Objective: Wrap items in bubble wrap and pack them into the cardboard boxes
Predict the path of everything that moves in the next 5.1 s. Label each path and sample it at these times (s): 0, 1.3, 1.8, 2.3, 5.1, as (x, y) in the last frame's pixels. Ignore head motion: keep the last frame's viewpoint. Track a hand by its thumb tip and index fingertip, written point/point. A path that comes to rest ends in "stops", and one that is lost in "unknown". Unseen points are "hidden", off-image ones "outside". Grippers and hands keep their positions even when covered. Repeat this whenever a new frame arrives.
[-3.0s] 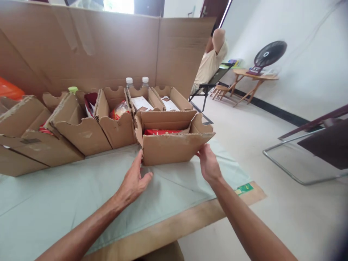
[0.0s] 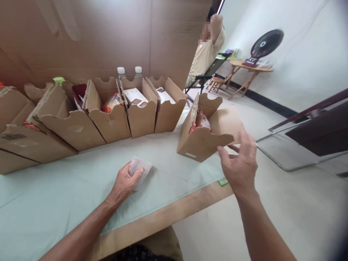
cardboard file box with red packets: (207, 132) (176, 104) stops
bunch of bubble wrap pieces: (140, 173) (137, 171) (136, 169) (136, 167) (110, 169)
left hand: (143, 168)/(142, 170) (134, 167)/(134, 171) (133, 166)/(131, 168) (133, 166)/(128, 170) (104, 169)/(105, 166)
right hand: (219, 145)/(237, 128) (165, 108)/(167, 107) (164, 98)/(164, 105) (161, 107)/(161, 106) unknown

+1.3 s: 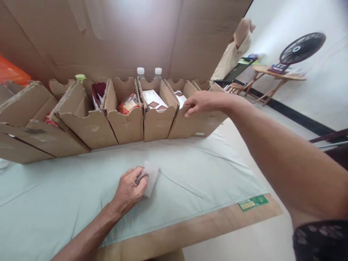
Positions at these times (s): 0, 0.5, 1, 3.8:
bunch of bubble wrap pieces: (148, 180) (147, 177) (147, 175) (121, 175)
left hand: (146, 175)/(144, 180) (144, 173)/(141, 176) (144, 173)/(139, 178) (114, 174)/(115, 170)
right hand: (185, 114)/(187, 114) (183, 103)/(183, 111) (179, 112)/(180, 112) unknown

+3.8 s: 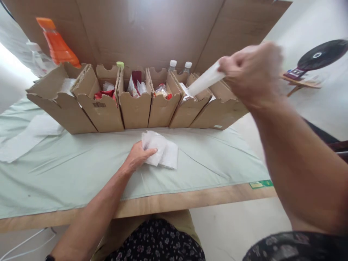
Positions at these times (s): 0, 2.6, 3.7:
bunch of bubble wrap pieces: (160, 151) (143, 138) (118, 138)
left hand: (157, 149)/(153, 147) (141, 137)/(139, 135) (115, 134)/(116, 135)

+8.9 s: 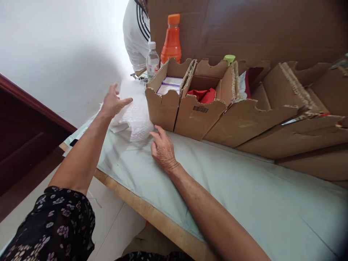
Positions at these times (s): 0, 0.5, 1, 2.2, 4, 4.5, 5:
cardboard file box with red packets: hidden hidden hidden hidden outside (338, 187) (338, 187)
left hand: (134, 94)/(119, 85) (135, 120)/(137, 105) (183, 140)/(181, 129) (201, 188)/(197, 170) outside/(339, 182) outside/(285, 236) (156, 145)/(155, 135)
right hand: (154, 143)/(148, 134) (143, 156)/(132, 144) unknown

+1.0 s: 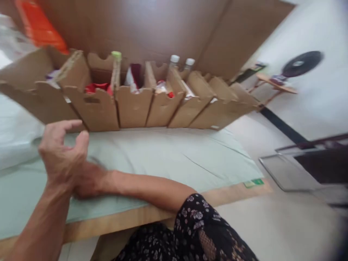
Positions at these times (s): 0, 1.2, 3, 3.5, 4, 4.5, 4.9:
cardboard file box with red packets: (231, 107) (243, 142) (208, 130) (192, 128) stops
left hand: (85, 130)/(82, 120) (129, 165)/(125, 153) (198, 146)/(185, 125) (184, 187)/(176, 164) (58, 148)/(53, 138) outside (4, 106)/outside

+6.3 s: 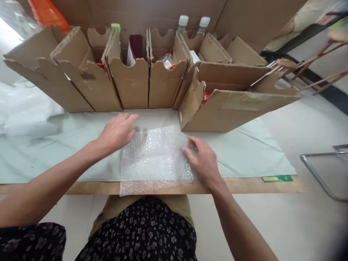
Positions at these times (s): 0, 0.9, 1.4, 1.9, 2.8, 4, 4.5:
clear bubble wrap sheet: (156, 158) (158, 158) (153, 162) (161, 169) (159, 168) (163, 154) (150, 152)
left hand: (135, 131)/(140, 121) (137, 184)/(141, 156) (130, 193)/(138, 172) (130, 167)/(131, 167) (150, 189)/(156, 166) (142, 144)/(155, 136) (145, 176)/(150, 176)
right hand: (186, 146)/(187, 140) (184, 184)/(182, 157) (182, 183)/(177, 180) (185, 182)/(185, 158) (172, 186)/(176, 160) (168, 190)/(158, 189) (162, 179)/(157, 166)

